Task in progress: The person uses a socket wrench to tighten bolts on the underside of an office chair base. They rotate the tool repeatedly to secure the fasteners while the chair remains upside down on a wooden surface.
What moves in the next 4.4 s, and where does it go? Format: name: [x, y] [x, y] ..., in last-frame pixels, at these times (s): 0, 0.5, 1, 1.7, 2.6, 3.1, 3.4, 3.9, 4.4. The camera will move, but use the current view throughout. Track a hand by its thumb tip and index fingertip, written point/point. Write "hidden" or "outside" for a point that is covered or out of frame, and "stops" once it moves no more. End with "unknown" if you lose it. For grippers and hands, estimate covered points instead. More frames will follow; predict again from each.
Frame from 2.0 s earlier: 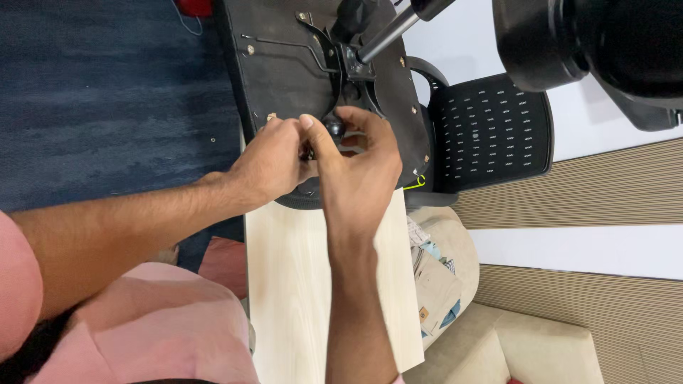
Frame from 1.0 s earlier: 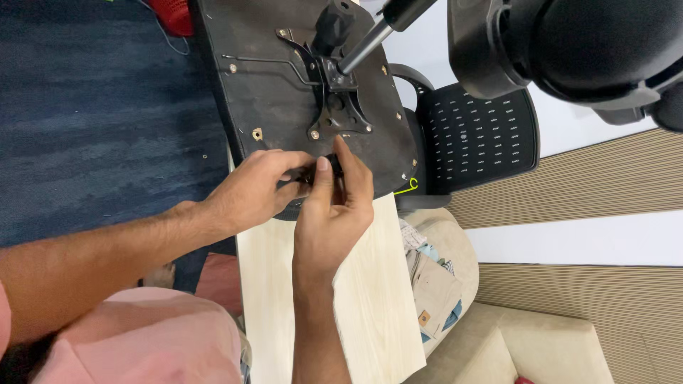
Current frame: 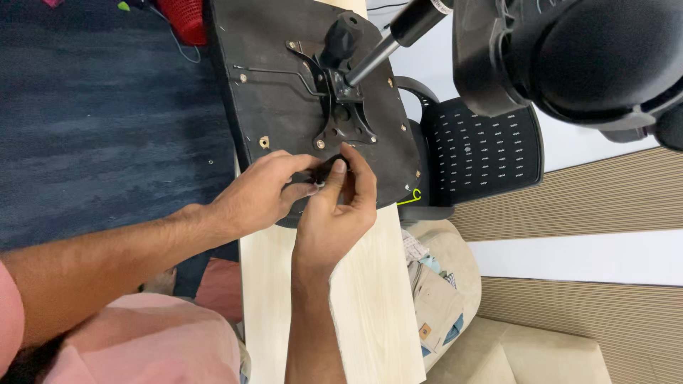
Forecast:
left hand: [311, 191]/[322, 168] [314, 183]/[322, 172] [311, 187]/[316, 175] [316, 190]/[324, 167] [321, 189]/[328, 167] [318, 191]/[321, 171] [323, 187]/[333, 164] [325, 195]/[321, 170] [322, 182]/[327, 163]
right hand: [339, 165]/[341, 148] [332, 159]/[348, 149] [332, 159]/[347, 149] [345, 159]/[355, 135] [350, 157]/[352, 135] [341, 156]/[346, 142] [350, 156]/[352, 135] [343, 164]/[345, 134] [323, 166]/[334, 136]

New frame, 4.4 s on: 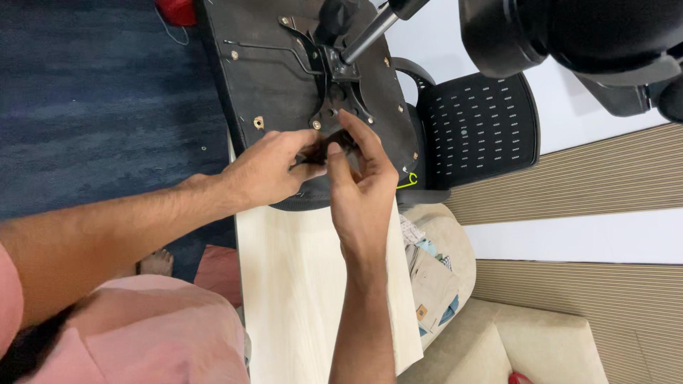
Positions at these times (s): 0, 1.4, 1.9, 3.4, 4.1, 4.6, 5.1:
black socket wrench: [326, 148] [337, 157] [332, 148] [331, 153] [331, 146] [329, 151] [336, 160]
left hand: [328, 166]/[333, 147] [317, 178]/[319, 158] [327, 167]/[325, 152] [322, 173]/[325, 163] [315, 162]/[326, 147] [322, 172]/[322, 153] [325, 182]/[320, 163]
right hand: [331, 147]/[342, 117] [321, 145]/[340, 133] [330, 138]/[345, 119] [323, 133]/[339, 117] [331, 136]/[345, 118] [327, 135]/[349, 142] [329, 132]/[354, 153]

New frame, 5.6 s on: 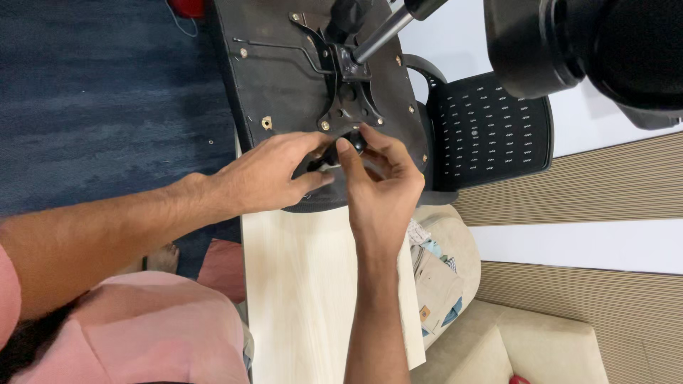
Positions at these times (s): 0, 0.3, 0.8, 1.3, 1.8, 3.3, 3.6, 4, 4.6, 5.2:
black socket wrench: [335, 151] [335, 143] [333, 144] [341, 165] [337, 154] [330, 158] [339, 155] [339, 154] [330, 162] [339, 152]
left hand: [330, 176]/[333, 148] [327, 163]/[333, 149] [335, 165]/[336, 146] [338, 180]/[346, 159] [329, 174]/[336, 161] [327, 180]/[330, 156] [334, 180]/[344, 155] [332, 179]/[342, 157] [329, 182]/[324, 145] [336, 176]/[344, 149]
right hand: [340, 142]/[358, 127] [347, 143]/[362, 124] [341, 142]/[350, 120] [348, 132]/[366, 155] [350, 150]/[355, 125] [344, 145]/[350, 131] [359, 148]/[365, 126] [357, 146]/[361, 124] [338, 145]/[348, 134] [360, 136]/[365, 119]

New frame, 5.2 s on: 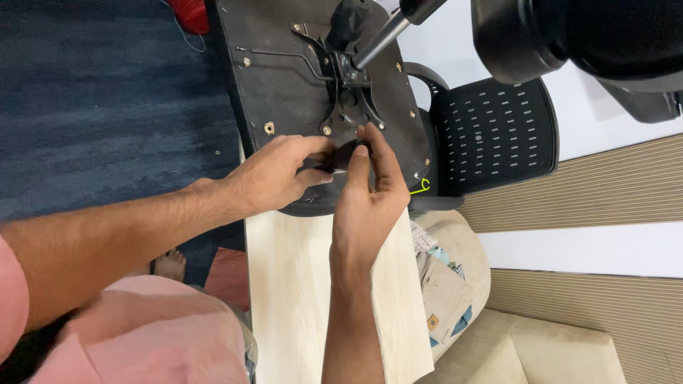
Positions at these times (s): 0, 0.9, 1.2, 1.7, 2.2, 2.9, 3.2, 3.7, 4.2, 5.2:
black socket wrench: [341, 157] [334, 157] [330, 157] [342, 156] [340, 166] [346, 165] [348, 169] [353, 168] [342, 162] [337, 165]
left hand: [339, 180]/[346, 154] [333, 187]/[324, 156] [332, 181]/[327, 154] [339, 177]/[337, 154] [341, 184]/[345, 164] [338, 186]/[339, 161] [352, 202]/[355, 162] [340, 190]/[328, 165] [338, 189]/[332, 169] [339, 185]/[337, 168]
right hand: [361, 140]/[366, 123] [356, 141]/[356, 127] [346, 145]/[346, 123] [335, 150]/[349, 132] [346, 158]/[353, 131] [334, 145]/[341, 139] [337, 157]/[353, 136] [342, 151]/[353, 151] [334, 153]/[364, 147] [338, 158]/[343, 134]

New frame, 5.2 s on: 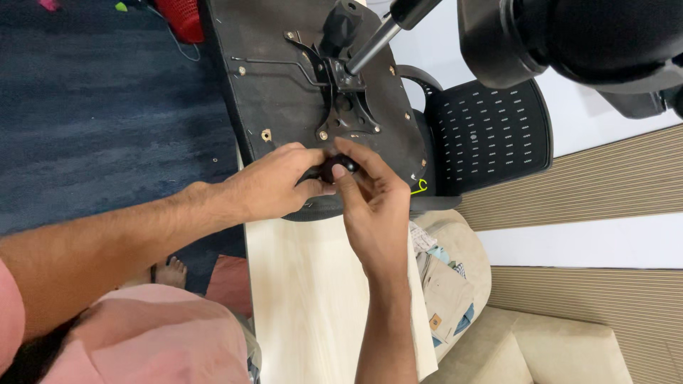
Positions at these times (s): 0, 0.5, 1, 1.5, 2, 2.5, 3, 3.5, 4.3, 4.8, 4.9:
black socket wrench: [332, 170] [331, 170] [326, 160] [341, 180] [335, 172] [332, 169] [324, 172] [325, 172] [335, 169] [334, 163] [337, 159]
left hand: [335, 189]/[332, 172] [338, 200]/[341, 170] [329, 187]/[327, 168] [337, 199]/[341, 180] [329, 192]/[330, 178] [324, 191]/[322, 169] [325, 192]/[318, 166] [320, 194]/[312, 165] [326, 197]/[317, 170] [334, 189]/[339, 157] [333, 186]/[341, 160]
right hand: [332, 163]/[337, 139] [325, 162]/[346, 151] [330, 164]/[347, 152] [338, 154]/[369, 187] [336, 150]/[352, 167] [338, 156]/[349, 143] [328, 156]/[337, 142] [329, 158]/[342, 140] [340, 158]/[352, 147] [343, 156]/[354, 136] [353, 154]/[365, 127]

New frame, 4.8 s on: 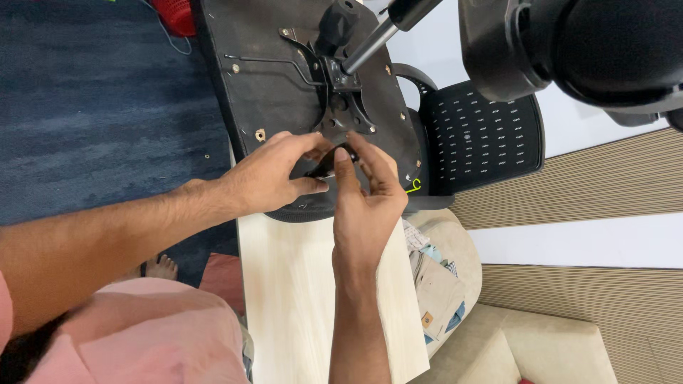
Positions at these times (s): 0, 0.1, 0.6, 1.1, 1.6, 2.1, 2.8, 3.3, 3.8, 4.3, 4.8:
left hand: [329, 187]/[335, 156] [328, 184]/[337, 158] [331, 185]/[336, 161] [322, 189]/[322, 161] [320, 192]/[316, 163] [325, 195]/[321, 160] [320, 185]/[322, 161] [324, 194]/[321, 160] [328, 195]/[333, 149] [327, 192]/[336, 164] [322, 192]/[326, 170]
right hand: [339, 154]/[350, 135] [349, 152]/[361, 126] [352, 148]/[352, 129] [343, 150]/[352, 135] [336, 157]/[343, 141] [331, 157]/[341, 140] [335, 154]/[346, 134] [335, 158]/[345, 140] [338, 157]/[348, 137] [346, 157]/[354, 132] [342, 155]/[346, 136]

